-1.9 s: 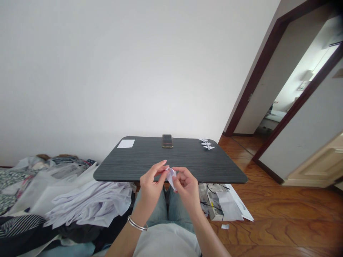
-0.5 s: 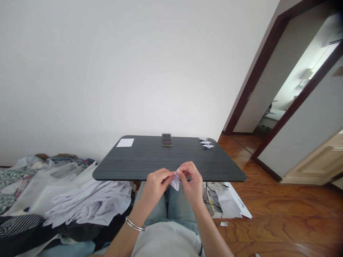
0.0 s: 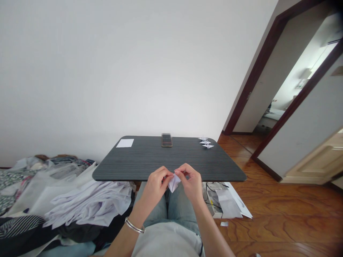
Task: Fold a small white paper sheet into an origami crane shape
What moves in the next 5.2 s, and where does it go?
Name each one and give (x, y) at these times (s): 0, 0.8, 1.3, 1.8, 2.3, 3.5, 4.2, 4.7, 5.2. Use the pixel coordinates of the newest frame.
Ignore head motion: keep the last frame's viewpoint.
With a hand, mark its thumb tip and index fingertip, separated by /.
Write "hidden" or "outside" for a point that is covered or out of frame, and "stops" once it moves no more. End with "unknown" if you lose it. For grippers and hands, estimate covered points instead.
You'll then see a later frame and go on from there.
white folded origami paper: (174, 182) (170, 175) (172, 176) (171, 173) (172, 171) (172, 176) stops
left hand: (172, 176)/(174, 181) (167, 170)/(167, 173) (169, 171)/(170, 171) (171, 172)/(171, 172) (171, 176)/(172, 172) (168, 174)/(172, 173) (168, 176)/(172, 174) (167, 174)/(169, 173) (163, 174)/(168, 174)
right hand: (176, 170)/(175, 175) (171, 173)/(167, 171) (173, 173)/(169, 167) (174, 175)/(173, 162) (177, 175)/(175, 164) (174, 175)/(172, 169) (176, 173)/(169, 167) stops

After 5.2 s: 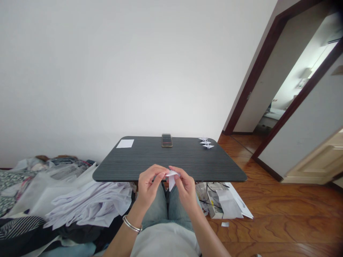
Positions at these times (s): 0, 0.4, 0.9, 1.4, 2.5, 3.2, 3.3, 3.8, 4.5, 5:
white folded origami paper: (172, 178) (173, 177) (173, 177) (173, 177) (171, 176) (171, 176) (171, 176) (171, 176) (168, 170) (168, 169)
left hand: (163, 174)/(168, 174) (169, 178)/(169, 177) (165, 175)/(169, 177) (168, 178)/(169, 180) (167, 172)/(169, 171) (168, 173)/(172, 172) (167, 172)/(173, 172) (168, 171)/(167, 167) (169, 172)/(165, 165) (168, 171)/(163, 162)
right hand: (176, 175)/(169, 169) (177, 175)/(170, 168) (177, 175)/(170, 168) (177, 175)/(170, 169) (175, 173)/(170, 166) (177, 171)/(176, 171) (175, 172)/(176, 167) (174, 172)/(176, 167) (170, 176)/(171, 178) (167, 177)/(169, 183)

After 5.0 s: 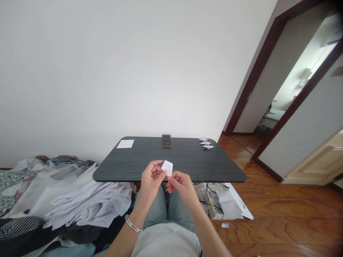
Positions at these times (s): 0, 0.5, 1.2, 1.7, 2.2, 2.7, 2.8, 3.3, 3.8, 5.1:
white folded origami paper: (168, 169) (169, 171) (170, 174) (170, 175) (171, 175) (170, 178) (170, 179) (173, 176) (172, 175) (168, 182)
left hand: (168, 171)/(163, 163) (168, 171)/(164, 163) (168, 171)/(169, 167) (168, 171)/(169, 167) (168, 172)/(170, 168) (167, 175)/(169, 174) (168, 175)/(169, 176) (171, 173)/(168, 171) stops
right hand: (168, 177)/(170, 183) (169, 175)/(170, 182) (174, 175)/(173, 167) (174, 176)/(173, 169) (173, 177)/(172, 171) (174, 177)/(173, 175) (174, 177)/(173, 177) (176, 172)/(179, 173) (173, 173)/(178, 168) (170, 176)/(172, 170)

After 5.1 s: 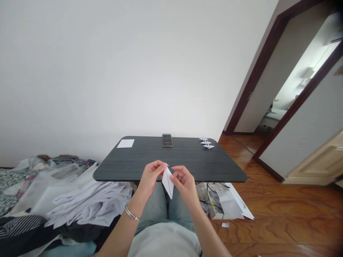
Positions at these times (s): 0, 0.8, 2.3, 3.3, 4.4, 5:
white folded origami paper: (168, 182) (169, 184) (170, 182) (163, 173) (166, 166) (164, 172)
left hand: (168, 165)/(168, 168) (167, 172)/(167, 174) (162, 162)/(164, 171) (158, 161)/(159, 170) (165, 168)/(163, 162) (165, 169)/(159, 157)
right hand: (170, 176)/(172, 170) (166, 183)/(163, 187) (166, 180)/(166, 186) (165, 180)/(164, 185) (175, 174)/(172, 167) (172, 175)/(170, 170)

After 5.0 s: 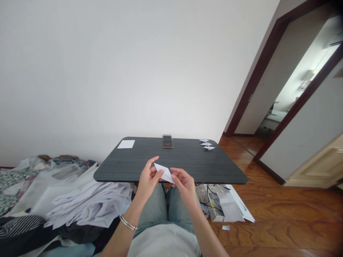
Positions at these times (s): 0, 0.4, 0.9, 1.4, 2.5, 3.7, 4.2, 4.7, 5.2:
left hand: (165, 170)/(159, 158) (164, 170)/(164, 159) (165, 172)/(169, 171) (165, 172)/(167, 170) (167, 180)/(169, 169) (166, 183)/(168, 171) (167, 176)/(168, 170) (164, 174)/(169, 168) (164, 174)/(170, 168)

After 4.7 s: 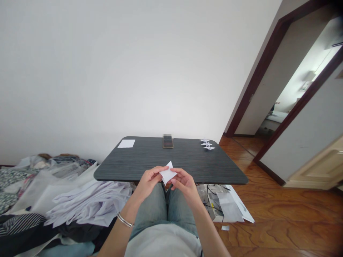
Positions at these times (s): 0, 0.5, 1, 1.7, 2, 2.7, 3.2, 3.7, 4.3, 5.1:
left hand: (165, 173)/(170, 168) (165, 174)/(171, 168) (165, 173)/(171, 169) (165, 177)/(171, 169) (168, 175)/(171, 167) (166, 175)/(169, 170) (169, 175)/(169, 173) (168, 174)/(169, 174) (161, 171)/(163, 171) (164, 172)/(166, 172)
right hand: (172, 180)/(171, 171) (173, 179)/(171, 171) (172, 180)/(170, 170) (174, 177)/(173, 169) (175, 175)/(174, 171) (174, 175)/(173, 173) (173, 175)/(174, 175) (176, 174)/(175, 174) (177, 172)/(172, 167) (170, 175)/(169, 166)

